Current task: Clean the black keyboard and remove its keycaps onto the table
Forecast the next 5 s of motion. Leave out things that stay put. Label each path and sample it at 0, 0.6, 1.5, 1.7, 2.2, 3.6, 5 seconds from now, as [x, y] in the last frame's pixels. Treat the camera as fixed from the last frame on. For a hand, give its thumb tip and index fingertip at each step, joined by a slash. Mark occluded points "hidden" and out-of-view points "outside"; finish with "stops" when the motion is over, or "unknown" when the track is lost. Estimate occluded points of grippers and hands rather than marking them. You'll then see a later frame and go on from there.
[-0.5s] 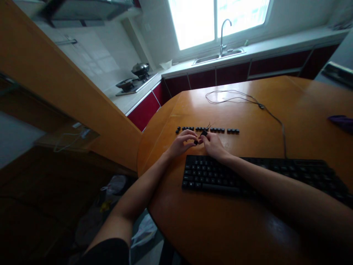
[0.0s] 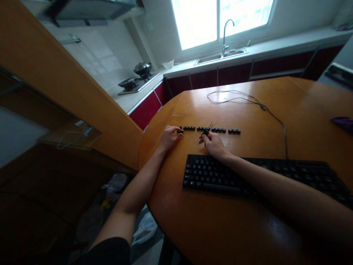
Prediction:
wire keycap puller with black handle: [206, 133] [205, 133] [205, 134] [205, 134] [204, 134] [194, 148] [201, 136]
black keycap: hidden hidden hidden hidden hidden [193, 158] [198, 146]
left hand: [182, 133]/[181, 131] [182, 133]/[181, 131] [181, 132]/[181, 128] [181, 132]/[181, 129] [181, 132]/[181, 129] [180, 130]/[181, 126] [199, 150]/[197, 143]
right hand: [202, 135]/[199, 140] [201, 136]/[199, 142] [201, 136]/[198, 143] [201, 137]/[198, 143] [201, 137]/[198, 143] [194, 154]/[193, 157] [199, 135]/[198, 141]

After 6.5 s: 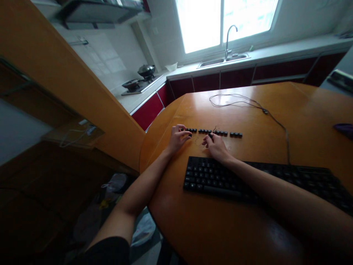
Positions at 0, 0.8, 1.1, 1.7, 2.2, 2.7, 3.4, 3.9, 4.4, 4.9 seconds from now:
wire keycap puller with black handle: [210, 136] [209, 136] [208, 137] [209, 137] [208, 137] [208, 138] [202, 144] [207, 134] [207, 147] [204, 152]
left hand: [191, 137]/[191, 135] [185, 136]/[186, 130] [185, 136]/[185, 128] [185, 135]/[184, 128] [185, 135]/[183, 127] [184, 135]/[183, 128] [186, 133]/[186, 128] [189, 134]/[190, 130] [193, 137]/[196, 136] [193, 137]/[196, 135]
right hand: [206, 136]/[204, 141] [204, 137]/[202, 143] [204, 138]/[202, 143] [203, 138]/[202, 144] [203, 138]/[201, 144] [203, 138]/[201, 144] [200, 137]/[199, 143] [203, 129]/[206, 134] [205, 144]/[207, 150] [202, 154]/[203, 157]

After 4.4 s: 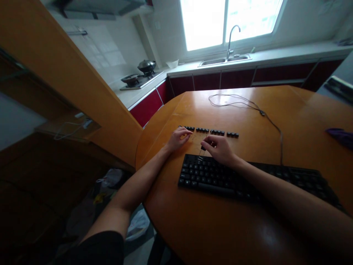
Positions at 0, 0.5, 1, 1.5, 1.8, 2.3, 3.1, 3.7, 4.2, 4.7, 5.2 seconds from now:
wire keycap puller with black handle: [204, 146] [200, 150] [200, 150] [201, 147] [204, 144] [211, 137] stops
black keycap: [199, 160] [199, 160] [199, 160] [199, 158] [201, 155] [204, 145] [204, 144] [203, 144] [203, 146] [203, 146] [187, 132]
left hand: [191, 135]/[193, 135] [190, 135]/[193, 134] [190, 135]/[193, 133] [190, 135]/[193, 133] [191, 135]/[193, 133] [205, 149]/[206, 140] [204, 147]/[207, 141] [203, 146]/[207, 142] [204, 148]/[206, 144] [205, 149]/[204, 144] [189, 135]/[188, 131]
right hand: [201, 142]/[203, 148] [198, 152]/[199, 155] [198, 151]/[204, 157] [199, 146]/[201, 155] [201, 140]/[203, 148] [209, 130]/[209, 141] [209, 130]/[209, 139] [209, 131]/[209, 139] stops

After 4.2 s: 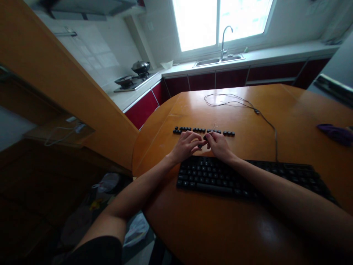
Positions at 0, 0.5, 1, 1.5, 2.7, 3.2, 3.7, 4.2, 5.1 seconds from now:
wire keycap puller with black handle: [206, 137] [206, 138] [206, 137] [206, 138] [206, 137] [205, 138] [205, 138] [203, 147] [200, 151]
black keycap: [200, 146] [200, 146] [183, 133] [183, 133] [180, 132] [179, 133] [179, 133] hidden hidden
left hand: [201, 148]/[203, 144] [202, 149]/[201, 144] [186, 136]/[184, 132] [184, 136]/[183, 131] [182, 134]/[180, 128] [182, 134]/[180, 128] [182, 134]/[180, 128] [183, 132]/[185, 128] [184, 132]/[186, 129]
right hand: [206, 133]/[206, 142] [205, 134]/[205, 141] [206, 134]/[205, 142] [205, 134]/[204, 143] [205, 134]/[204, 142] [204, 134]/[204, 142] [204, 134]/[203, 142] [201, 147]/[205, 153] [199, 156]/[209, 161]

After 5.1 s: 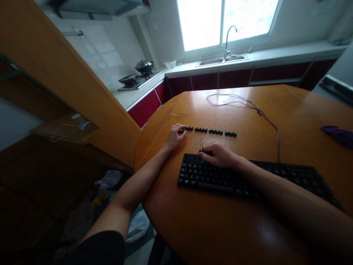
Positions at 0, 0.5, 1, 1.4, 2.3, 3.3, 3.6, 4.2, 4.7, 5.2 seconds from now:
wire keycap puller with black handle: [201, 150] [204, 147] [209, 136] [207, 136] [210, 136] [208, 137] stops
black keycap: [201, 160] [203, 157] [203, 145] [202, 146] [202, 141] [188, 132] [187, 132] stops
left hand: [186, 132]/[187, 128] [186, 132]/[188, 129] [201, 145]/[201, 139] [204, 148]/[203, 142] [203, 143]/[203, 140] [188, 135]/[189, 129] [188, 134]/[188, 130] [188, 134]/[188, 129] [188, 134]/[188, 130] [187, 133]/[186, 128]
right hand: [200, 155]/[210, 160] [201, 143]/[203, 152] [208, 133]/[207, 141] [206, 134]/[206, 141] [210, 133]/[209, 140] [207, 134]/[207, 142] stops

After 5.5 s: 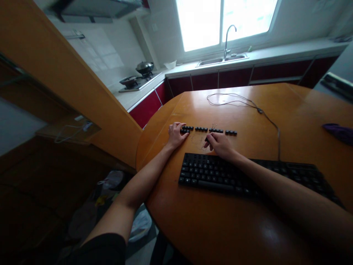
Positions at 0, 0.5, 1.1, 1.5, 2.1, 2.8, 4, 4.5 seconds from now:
wire keycap puller with black handle: [207, 138] [207, 140] [208, 150] [206, 148] [215, 131] [213, 133] stops
black keycap: hidden hidden [207, 159] [207, 159] [209, 138] [208, 141] [191, 131] [190, 132]
left hand: [188, 133]/[186, 125] [187, 131]/[185, 124] [184, 129]/[184, 124] [184, 129]/[185, 124] [210, 141]/[211, 136] [209, 144]/[212, 140] [192, 133]/[192, 130] [187, 133]/[187, 127]
right hand: [206, 134]/[207, 143] [206, 136]/[207, 145] [208, 153]/[211, 159] [204, 147]/[208, 156] [215, 125]/[213, 135] [213, 127]/[213, 138] stops

